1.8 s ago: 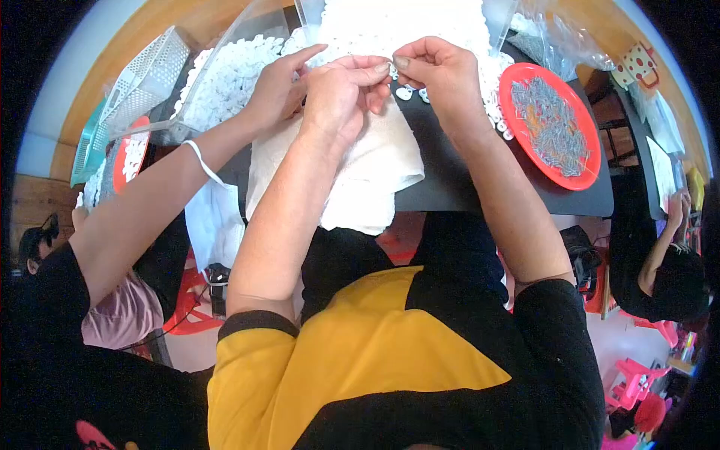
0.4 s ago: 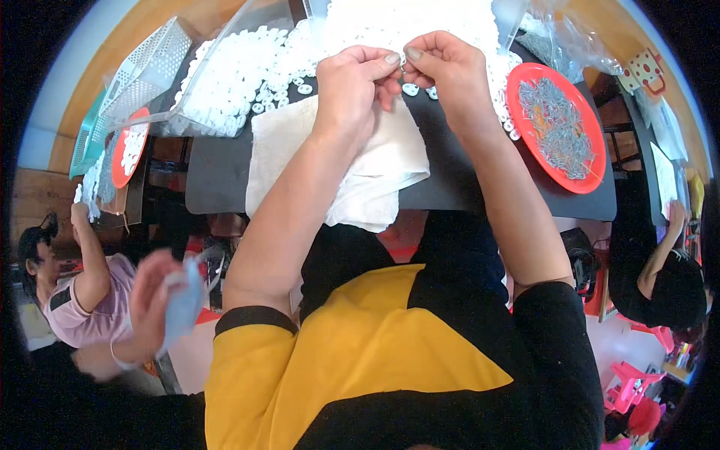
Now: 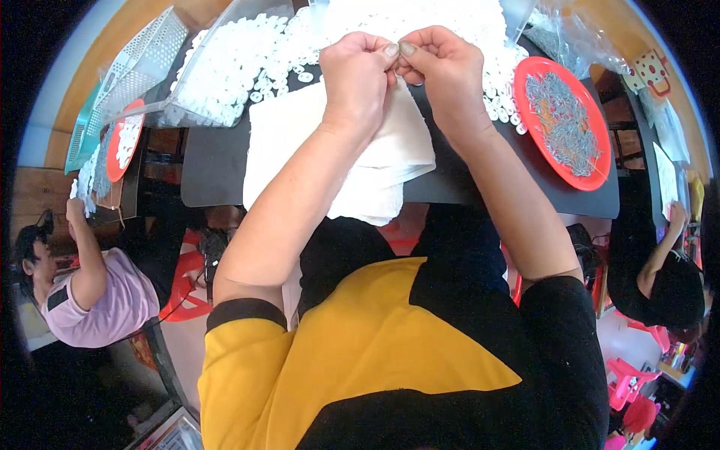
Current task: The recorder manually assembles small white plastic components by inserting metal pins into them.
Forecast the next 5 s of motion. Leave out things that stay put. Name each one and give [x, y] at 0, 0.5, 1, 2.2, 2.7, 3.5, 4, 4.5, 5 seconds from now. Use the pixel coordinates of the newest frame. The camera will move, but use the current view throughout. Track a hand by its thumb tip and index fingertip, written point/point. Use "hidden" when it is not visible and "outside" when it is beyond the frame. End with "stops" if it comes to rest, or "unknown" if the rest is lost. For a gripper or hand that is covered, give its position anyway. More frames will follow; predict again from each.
small white plastic cord lock: [398, 52] [401, 52] [398, 53] [385, 38] [385, 36] [364, 29] [371, 31] [395, 38] [400, 40]
left hand: [395, 47]/[397, 51] [391, 46]/[396, 51] [393, 46]/[393, 51] [381, 39]/[385, 42] [382, 38]/[385, 43] [362, 31]/[366, 33] [364, 33]/[367, 35] [391, 35]/[392, 38] [393, 36]/[396, 41]
right hand: [404, 46]/[399, 45] [406, 41]/[407, 45] [403, 44]/[398, 50] [439, 60]/[431, 50] [427, 70]/[415, 61] [390, 89]/[399, 87] [391, 93]/[393, 89] [429, 31]/[421, 37] [424, 32]/[417, 38]

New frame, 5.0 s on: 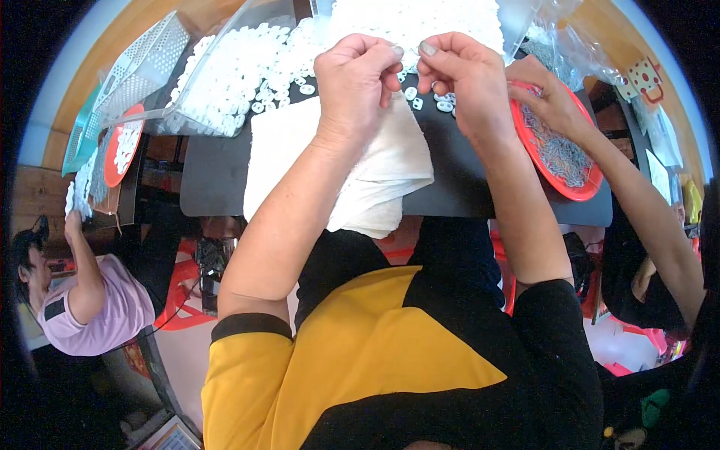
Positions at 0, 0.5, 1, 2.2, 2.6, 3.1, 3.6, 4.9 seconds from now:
small white plastic cord lock: [402, 53] [402, 53] [402, 54] [414, 60] [416, 68] [420, 52] [423, 47] hidden
left hand: [395, 50]/[397, 54] [395, 52]/[397, 57] [394, 54]/[397, 57] [429, 72]/[415, 54] [437, 80]/[415, 67] [429, 60]/[418, 42] [425, 58]/[416, 40] [394, 59]/[393, 57]
right hand: [425, 45]/[418, 51] [424, 46]/[417, 51] [424, 47]/[415, 50] [433, 54]/[418, 71] [437, 62]/[426, 77] [437, 47]/[425, 60] [443, 45]/[433, 54] [426, 82]/[425, 79]

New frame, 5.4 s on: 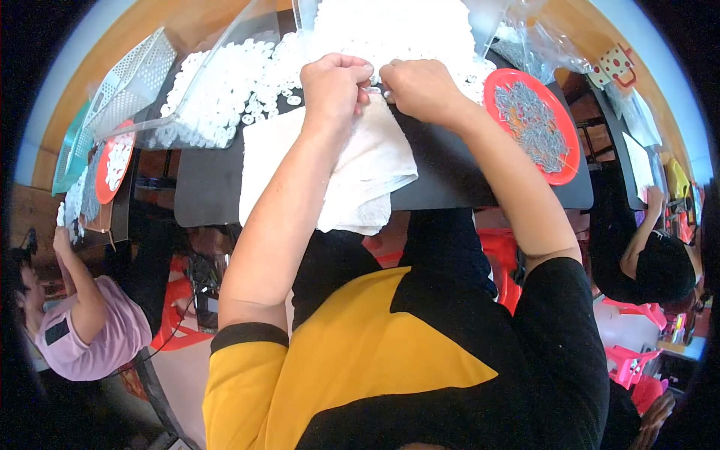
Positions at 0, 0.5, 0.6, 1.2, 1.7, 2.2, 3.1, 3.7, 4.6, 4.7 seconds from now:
small white plastic cord lock: hidden [404, 76] [400, 78] [400, 82] [400, 86] [378, 70] stops
left hand: [368, 66]/[371, 67] [401, 73]/[397, 75] [397, 77]/[391, 79] [373, 114]/[371, 110] [394, 73]/[403, 89] [373, 65]/[384, 67] stops
right hand: [394, 91]/[393, 86] [406, 81]/[402, 69] [403, 85]/[398, 72] [413, 103]/[408, 98] [419, 88]/[420, 83] [532, 107]/[534, 99] [531, 100]/[528, 95] [535, 109]/[529, 91] [515, 118]/[514, 109] [515, 116]/[516, 108]

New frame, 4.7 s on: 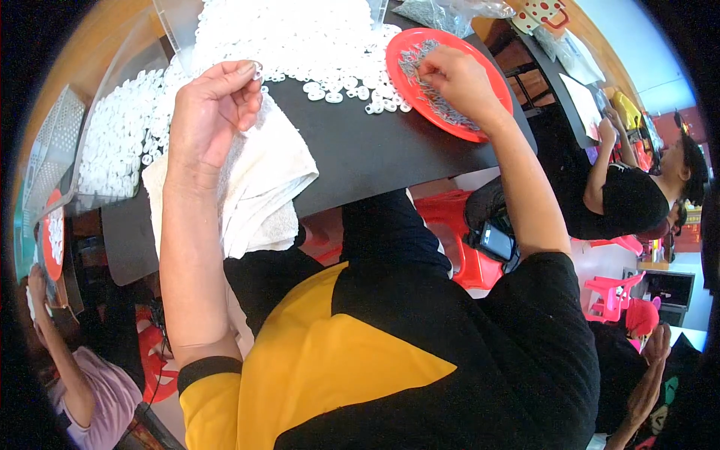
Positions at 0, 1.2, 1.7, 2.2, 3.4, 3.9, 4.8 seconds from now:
small metal spring pin: hidden hidden hidden hidden [416, 111] [360, 92] [257, 53]
right hand: [427, 78]/[426, 69] [427, 82]/[420, 78] [425, 85]/[422, 81] [424, 89]/[421, 85] [425, 113]/[427, 104] [373, 94]/[373, 90] [270, 53]/[258, 47]

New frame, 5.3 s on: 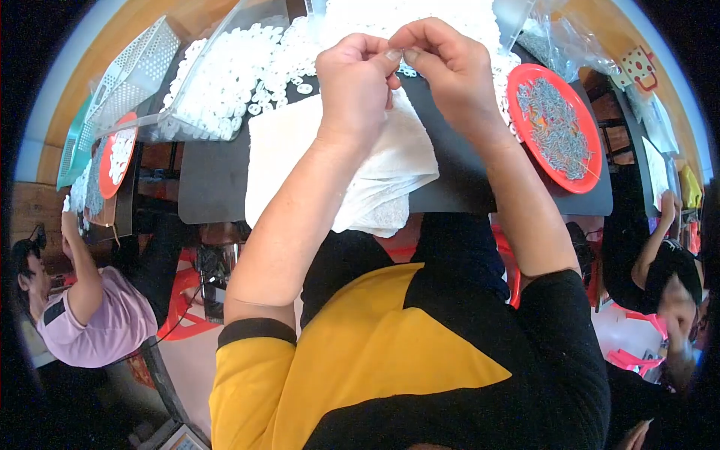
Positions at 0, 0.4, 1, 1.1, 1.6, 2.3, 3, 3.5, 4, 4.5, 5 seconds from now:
small white plastic cord lock: [401, 56] [381, 55] [394, 57] [398, 57] [395, 53] [395, 62] [350, 36] [359, 38] [382, 43] [401, 53] [399, 51]
small metal spring pin: [402, 52] [383, 52] hidden hidden hidden hidden hidden hidden hidden hidden hidden
left hand: [398, 52]/[401, 56] [383, 47]/[387, 52] [386, 50]/[393, 52] [389, 51]/[394, 55] [385, 50]/[388, 53] [388, 58]/[391, 60] [343, 37]/[346, 39] [351, 40]/[355, 41] [374, 42]/[377, 44] [391, 52]/[396, 53] unknown
right hand: [406, 54]/[395, 46] [401, 47]/[395, 37] [408, 47]/[407, 51] [407, 50]/[407, 53] [407, 46]/[404, 53] [406, 54]/[404, 58] [389, 89]/[387, 85] [382, 108]/[379, 101] [419, 43]/[410, 37] [410, 45]/[405, 47] [414, 42]/[407, 38]

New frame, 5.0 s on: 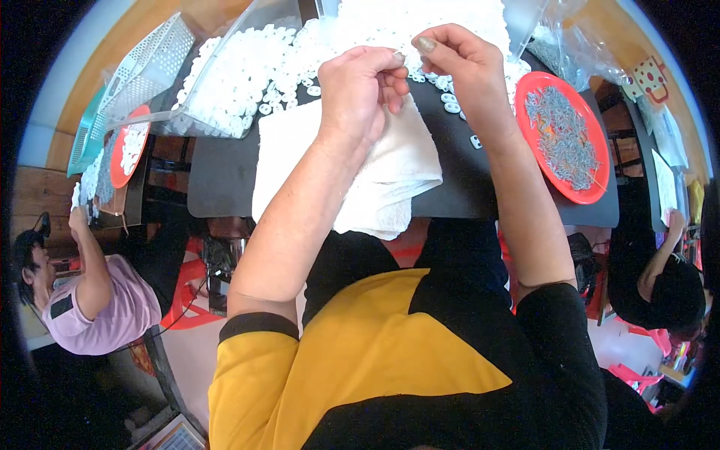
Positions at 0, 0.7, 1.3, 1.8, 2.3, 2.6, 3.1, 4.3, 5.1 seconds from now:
small white plastic cord lock: [407, 57] [404, 55] [405, 55] [416, 44] [424, 52] [426, 57] [427, 66] [422, 58] hidden
right hand: [422, 48]/[416, 44] [427, 46]/[415, 29] [421, 51]/[405, 34] [430, 44]/[416, 30] [443, 48]/[427, 45] [443, 51]/[429, 59] [441, 56]/[436, 75] [437, 47]/[431, 65] outside

